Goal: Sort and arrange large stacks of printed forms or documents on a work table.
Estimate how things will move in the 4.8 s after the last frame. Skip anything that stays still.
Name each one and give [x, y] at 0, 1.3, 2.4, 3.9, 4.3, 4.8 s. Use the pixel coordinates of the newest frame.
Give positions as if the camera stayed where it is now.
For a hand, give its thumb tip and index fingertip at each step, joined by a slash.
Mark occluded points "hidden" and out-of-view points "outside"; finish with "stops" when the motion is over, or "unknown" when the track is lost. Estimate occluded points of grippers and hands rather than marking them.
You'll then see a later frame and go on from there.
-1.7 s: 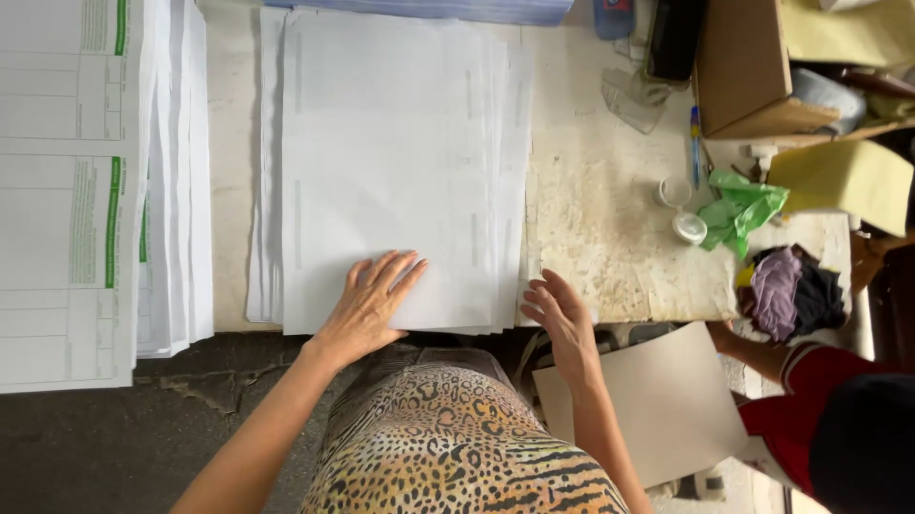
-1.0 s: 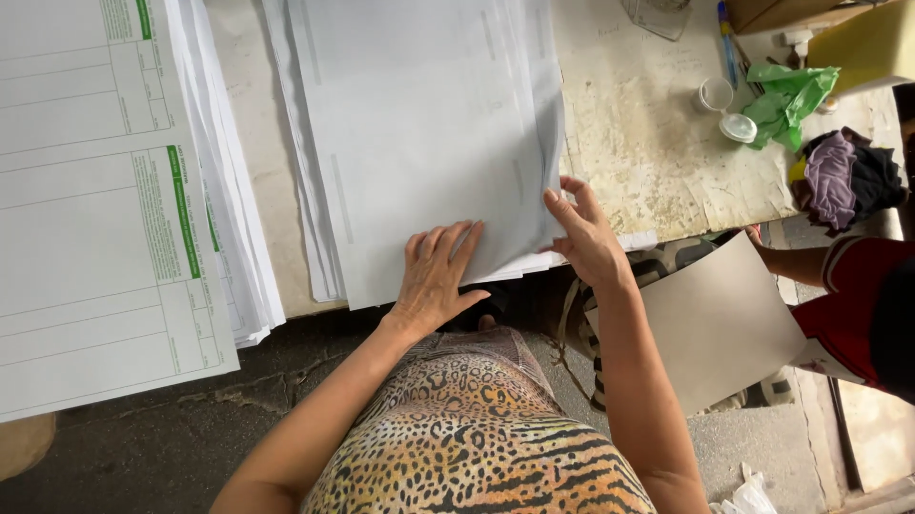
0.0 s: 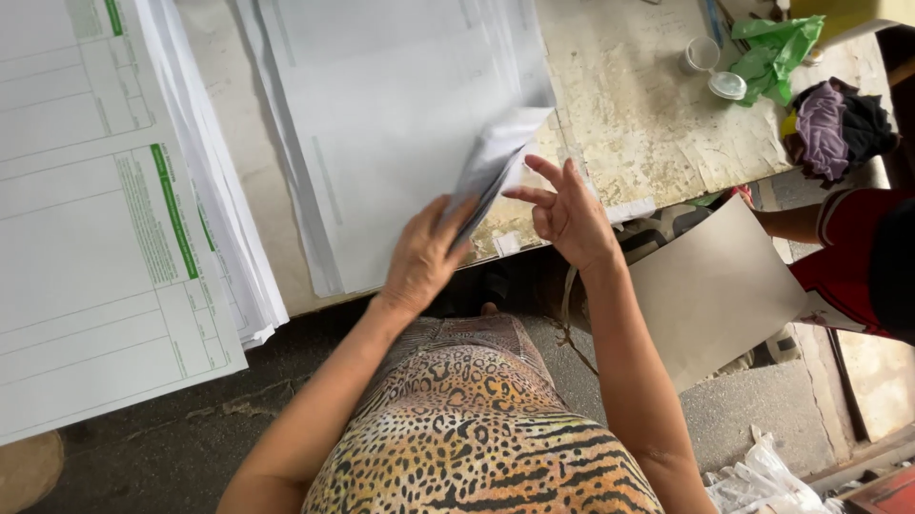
stack of white and blue printed forms: [400, 128] [528, 138] [539, 100] [464, 161] [482, 130] [533, 18]
left hand: [475, 240]/[476, 195] [389, 120]/[381, 119] [356, 152]/[346, 165] [378, 112]/[360, 80] [370, 108]/[360, 116] [326, 137]/[315, 144]
right hand: [565, 167]/[530, 165] [679, 68]/[672, 53] [741, 71]/[777, 26] [602, 152]/[555, 134] [587, 105]/[598, 81] [759, 76]/[776, 56]

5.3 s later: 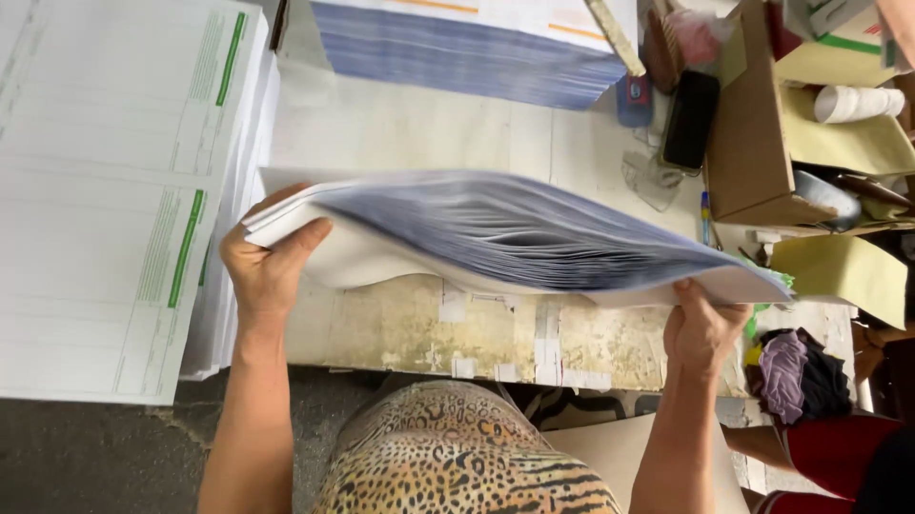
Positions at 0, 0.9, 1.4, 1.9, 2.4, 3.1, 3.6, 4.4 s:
stack of white and blue printed forms: [508, 240] [505, 236] [510, 201] [491, 263] [500, 270] [530, 176] [494, 245] [803, 212]
left hand: [323, 217]/[305, 184] [308, 210]/[290, 182] [318, 211]/[317, 212] [395, 258]/[437, 221] [395, 273]/[411, 230] [311, 236]/[309, 269] [314, 227]/[295, 203] [487, 178]/[479, 143]
right hand: [688, 278]/[710, 265] [687, 273]/[707, 258] [636, 267]/[641, 259] [606, 274]/[601, 258] [573, 273]/[600, 229] [705, 298]/[705, 300] [663, 285]/[684, 262] [834, 89]/[825, 70]

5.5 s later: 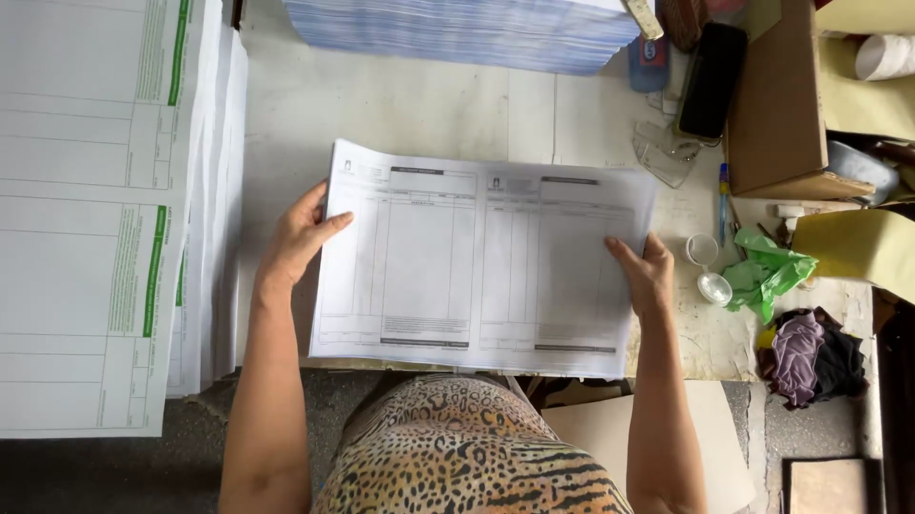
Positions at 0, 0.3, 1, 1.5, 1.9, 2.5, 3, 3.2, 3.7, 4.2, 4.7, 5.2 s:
stack of white and blue printed forms: [479, 264] [471, 284] [518, 268] [497, 214] [495, 222] [468, 267] [476, 251] [486, 229] [507, 232] [500, 233] [510, 221] [531, 230]
left hand: [352, 220]/[340, 186] [382, 241]/[366, 208] [300, 254]/[289, 228] [274, 212]/[259, 195] [367, 172]/[370, 164] [394, 217]/[409, 179] [364, 223]/[355, 226] [335, 220]/[340, 221] [276, 231]/[273, 227] [297, 234]/[291, 213] [414, 290]/[417, 278] [439, 329]/[432, 334]
right hand: [610, 244]/[617, 231] [578, 277]/[592, 252] [706, 283]/[721, 267] [671, 271]/[699, 237] [636, 218]/[646, 202] [541, 322]/[544, 260] [580, 251]/[593, 241] [644, 245]/[639, 244] [725, 293]/[734, 278] [656, 276]/[668, 255] [602, 143]/[622, 114] [570, 334]/[575, 311]

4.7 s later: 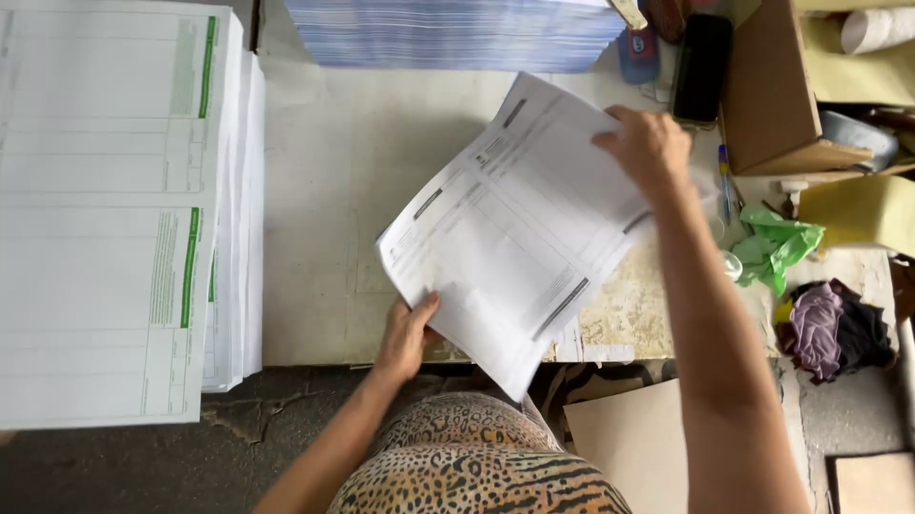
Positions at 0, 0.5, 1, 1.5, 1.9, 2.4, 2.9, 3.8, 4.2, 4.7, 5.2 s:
stack of white and blue printed forms: [518, 226] [538, 234] [553, 263] [521, 274] [545, 263] [637, 148] [653, 110] [500, 216] [505, 209] [516, 230] [488, 241]
left hand: [431, 296]/[432, 287] [456, 336]/[449, 343] [449, 322]/[447, 280] [480, 208]/[482, 195] [494, 200]/[501, 193] [435, 184]/[440, 207] [448, 106]/[451, 146] [440, 164]/[422, 121] [358, 220]/[356, 230] [395, 266]/[390, 221] [394, 235]/[387, 236]
right hand: [598, 147]/[614, 120] [584, 329]/[587, 309] [643, 283]/[634, 286] [581, 279]/[615, 244] [634, 249]/[634, 227] [734, 241]/[759, 225] [776, 185]/[772, 189] [569, 274]/[567, 268] [580, 268]/[572, 263] [660, 233]/[643, 234] [605, 241]/[612, 224]

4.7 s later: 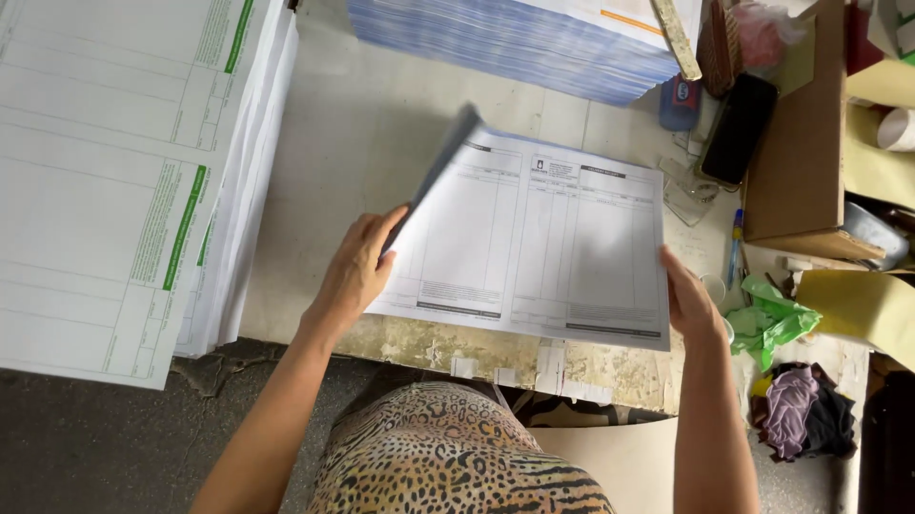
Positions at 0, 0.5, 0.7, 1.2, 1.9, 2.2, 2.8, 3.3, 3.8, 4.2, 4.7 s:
stack of white and blue printed forms: [522, 236] [492, 242] [524, 212] [515, 241] [522, 220] [524, 189] [455, 262] [482, 272] [542, 190] [512, 237] [514, 191]
left hand: [392, 250]/[396, 203] [397, 218]/[389, 216] [350, 221]/[357, 214] [325, 200]/[316, 178] [322, 182]/[315, 155] [339, 165]/[336, 154] [397, 185]/[404, 157] [394, 226]/[383, 196] [307, 209]/[308, 218] [305, 218]/[281, 149] [334, 160]/[317, 127]
right hand: [666, 266]/[649, 262] [610, 264]/[621, 248] [672, 275]/[677, 268] [704, 304]/[721, 298] [678, 290]/[691, 274] [651, 256]/[665, 241] [555, 325]/[533, 299] [589, 277]/[600, 258] [703, 323]/[707, 317] [710, 319]/[737, 280] [669, 271]/[688, 253]

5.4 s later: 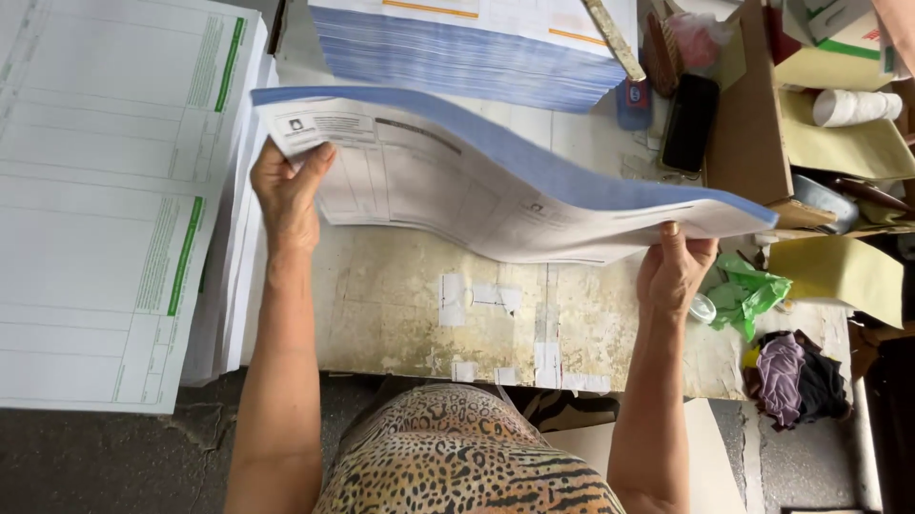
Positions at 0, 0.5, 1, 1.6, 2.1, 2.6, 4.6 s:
stack of white and blue printed forms: [500, 186] [505, 200] [488, 236] [487, 230] [478, 233] [481, 240] outside
left hand: [328, 152]/[315, 138] [344, 192]/[331, 163] [376, 209]/[369, 194] [376, 218]/[378, 197] [370, 212]/[360, 183] [354, 191]/[347, 197] unknown
right hand: [673, 229]/[689, 212] [646, 244]/[655, 229] [592, 233]/[601, 221] [391, 216]/[411, 169] [616, 239]/[626, 230] [601, 220]/[610, 229] outside

